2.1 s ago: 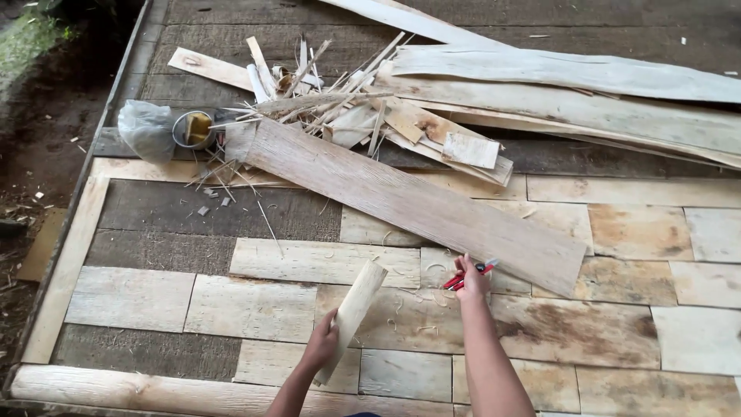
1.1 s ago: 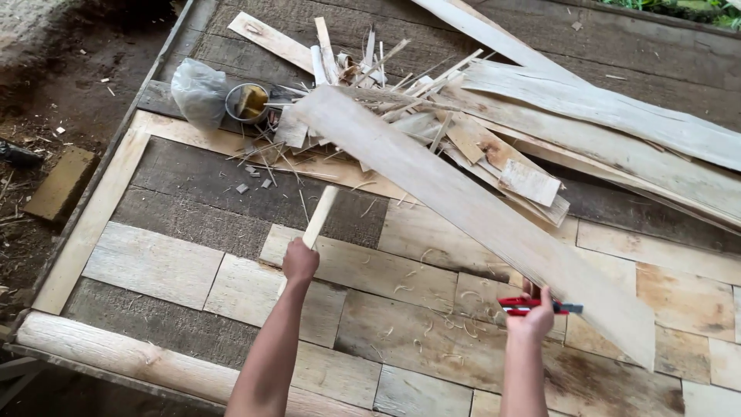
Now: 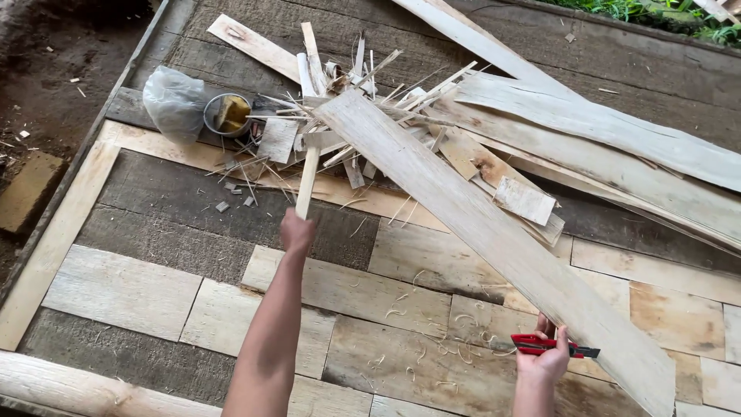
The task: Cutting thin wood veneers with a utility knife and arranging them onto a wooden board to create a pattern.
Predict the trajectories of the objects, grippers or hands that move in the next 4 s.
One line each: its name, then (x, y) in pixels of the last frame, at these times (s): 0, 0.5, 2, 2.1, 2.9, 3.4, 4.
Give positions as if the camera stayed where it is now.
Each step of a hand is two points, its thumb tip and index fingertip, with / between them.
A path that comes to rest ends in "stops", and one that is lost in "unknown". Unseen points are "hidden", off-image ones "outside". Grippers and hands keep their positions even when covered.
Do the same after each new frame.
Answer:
long wide veneer sheet: (498, 241) (507, 217) (494, 231) (489, 229) (225, 295) (203, 297) (183, 304)
short narrow veneer strip: (308, 180) (364, 169) stops
red utility knife: (551, 346) (565, 352) (557, 350) (548, 356) (331, 394) (253, 325) (231, 231)
left hand: (319, 214)/(303, 218) (357, 217)/(362, 220) (409, 196)/(417, 183) (441, 228)/(440, 213) (194, 305)/(192, 319) (173, 298)/(178, 310) (132, 282)/(139, 277)
right hand: (564, 327)/(558, 326) (584, 336)/(575, 332) (576, 334)/(566, 329) (563, 336)/(557, 334) (318, 374)/(310, 379) (243, 307)/(238, 316) (211, 240)/(223, 240)

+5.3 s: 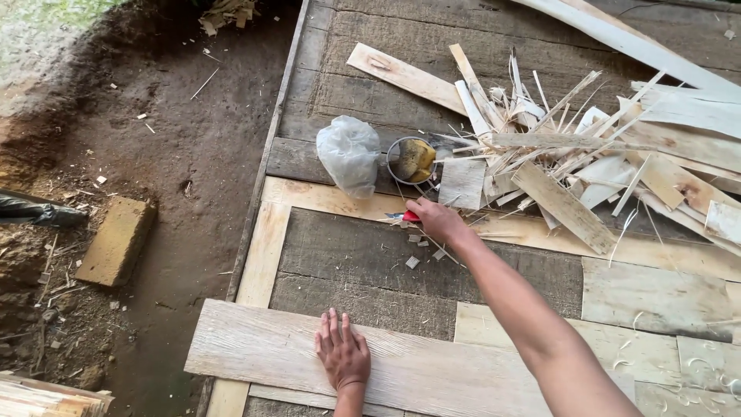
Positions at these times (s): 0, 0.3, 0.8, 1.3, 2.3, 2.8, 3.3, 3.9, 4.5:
red utility knife: (409, 217) (491, 149) (405, 216) (399, 217) (435, 210) (465, 178) (413, 247) (423, 243) (468, 194)
small square wood chip: (412, 262) (412, 262) (412, 262) (412, 262) (412, 262) (412, 262) (417, 256) (421, 250) hidden
right hand: (423, 210)/(410, 213) (475, 161)/(501, 134) (395, 225)/(408, 214) (395, 231)/(401, 227) (442, 219)/(435, 220) (454, 180)/(458, 175) (402, 265)/(413, 235) (421, 258)/(421, 248) (455, 205)/(454, 190)

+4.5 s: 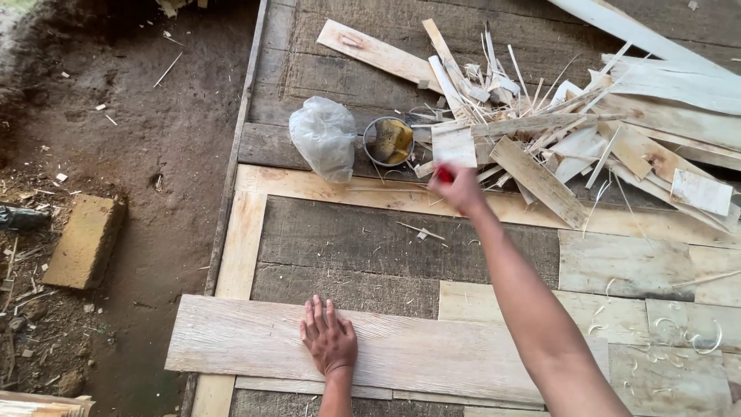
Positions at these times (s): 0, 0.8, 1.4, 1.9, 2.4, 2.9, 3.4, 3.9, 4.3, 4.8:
long wide veneer sheet: (389, 350) (389, 350) (392, 359) (400, 361) (419, 373) (389, 364) (397, 368) (427, 384) (361, 381) (279, 413)
red utility knife: (445, 175) (546, 194) (617, 396) (621, 401) outside outside outside outside outside outside
left hand: (343, 320)/(330, 300) (342, 323)/(329, 302) (364, 349)/(363, 333) (406, 397)/(409, 376) (411, 412)/(397, 381) (412, 408)/(405, 364) (395, 404)/(390, 361) (358, 401)/(383, 362) (323, 368)/(333, 371) (287, 329)/(272, 356)
right hand: (432, 186)/(431, 171) (528, 167)/(537, 170) (605, 395)/(603, 401) (599, 388)/(605, 385) (632, 395)/(636, 396) outside outside outside (652, 416)/(648, 413) (631, 415)/(580, 399)

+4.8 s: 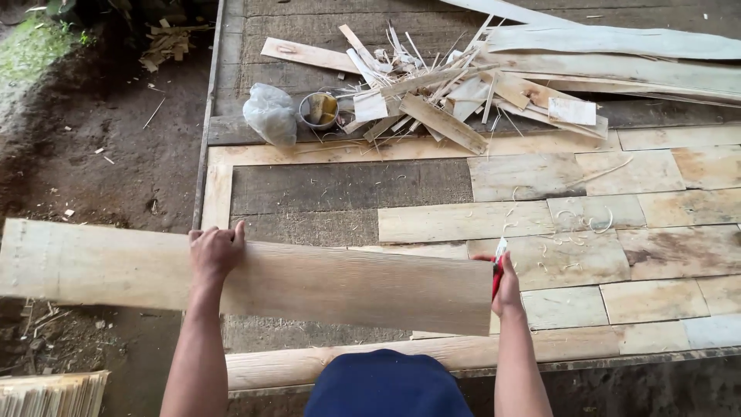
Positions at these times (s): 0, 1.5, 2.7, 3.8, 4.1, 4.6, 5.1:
long wide veneer sheet: (243, 278) (275, 251) (306, 186) (309, 188) stops
red utility knife: (498, 269) (456, 277) (484, 206) (487, 202) (487, 203) (488, 205) (473, 217)
left hand: (245, 226)/(238, 251) (236, 281)/(253, 246) (289, 212)/(299, 185) (297, 212)/(303, 191) (298, 212)/(303, 191) (301, 209)/(303, 191) (250, 204)/(252, 189)
right hand: (508, 250)/(477, 253) (457, 255)/(457, 259) (469, 197)/(474, 196) (472, 195)/(473, 194) (471, 197)/(474, 195) (472, 199)/(475, 198) (458, 211)/(464, 210)

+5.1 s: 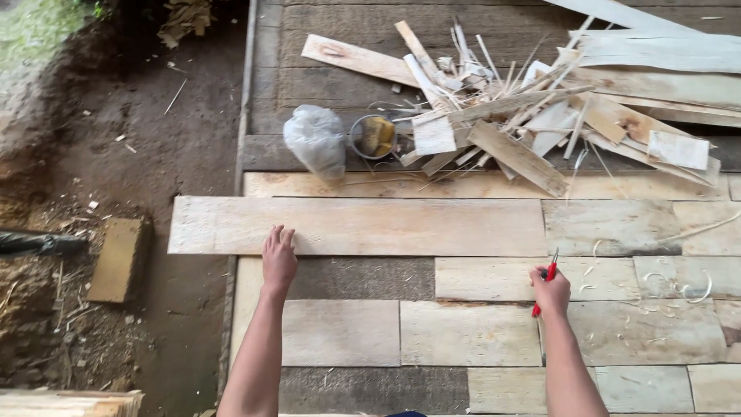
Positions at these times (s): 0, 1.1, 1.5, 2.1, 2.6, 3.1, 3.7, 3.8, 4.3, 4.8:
red utility knife: (546, 281) (418, 344) (343, 302) (274, 222) (275, 221) (273, 216) (278, 233) (275, 235) (270, 259) (274, 286)
left hand: (291, 248)/(294, 231) (231, 298)/(242, 273) (257, 244)/(264, 219) (253, 242)/(256, 216) (249, 239)/(257, 215) (250, 239)/(258, 216) (251, 241)/(259, 216) stops
right hand: (530, 272)/(534, 269) (414, 329)/(410, 331) (332, 290)/(338, 290) (269, 220)/(277, 226) (273, 217)/(281, 224) (266, 218)/(277, 224) (275, 231)/(284, 236) (270, 237)/(280, 243) (265, 257)/(277, 265) (262, 280)/(268, 294)

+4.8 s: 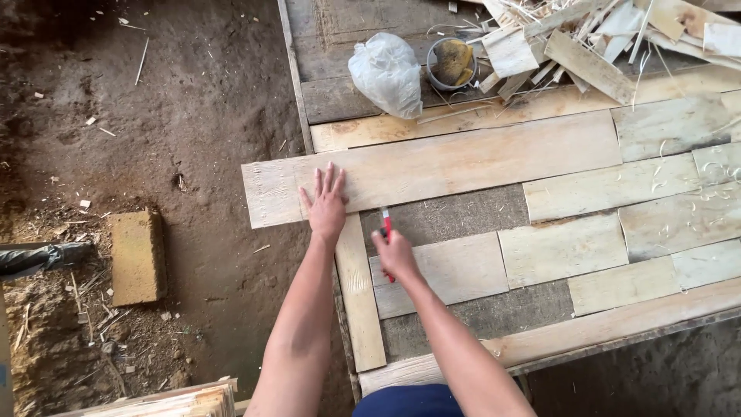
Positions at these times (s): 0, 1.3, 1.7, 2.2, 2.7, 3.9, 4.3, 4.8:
long wide veneer sheet: (434, 167) (491, 148) (558, 190) (577, 215) (562, 186) (551, 175) stops
short narrow veneer strip: (589, 67) (589, 67) (589, 67) (589, 67) (589, 67) (584, 67) (610, 79) (516, 212)
red utility knife: (387, 237) (454, 201) (526, 248) (579, 259) (586, 222) (635, 67) (665, 85) (575, 227)
left hand: (348, 199)/(343, 171) (352, 208)/(322, 173) (365, 255)/(314, 221) (431, 282)/(383, 258) (446, 232)/(405, 205) (424, 218)/(381, 196) (422, 217)/(380, 195) (494, 214)/(482, 207)
right hand: (374, 234)/(380, 247) (440, 188)/(450, 191) (507, 234)/(517, 241) (560, 249)/(570, 253) (569, 217)/(573, 222) (620, 80)/(633, 71) (648, 100)/(656, 95) (555, 246)/(559, 241)

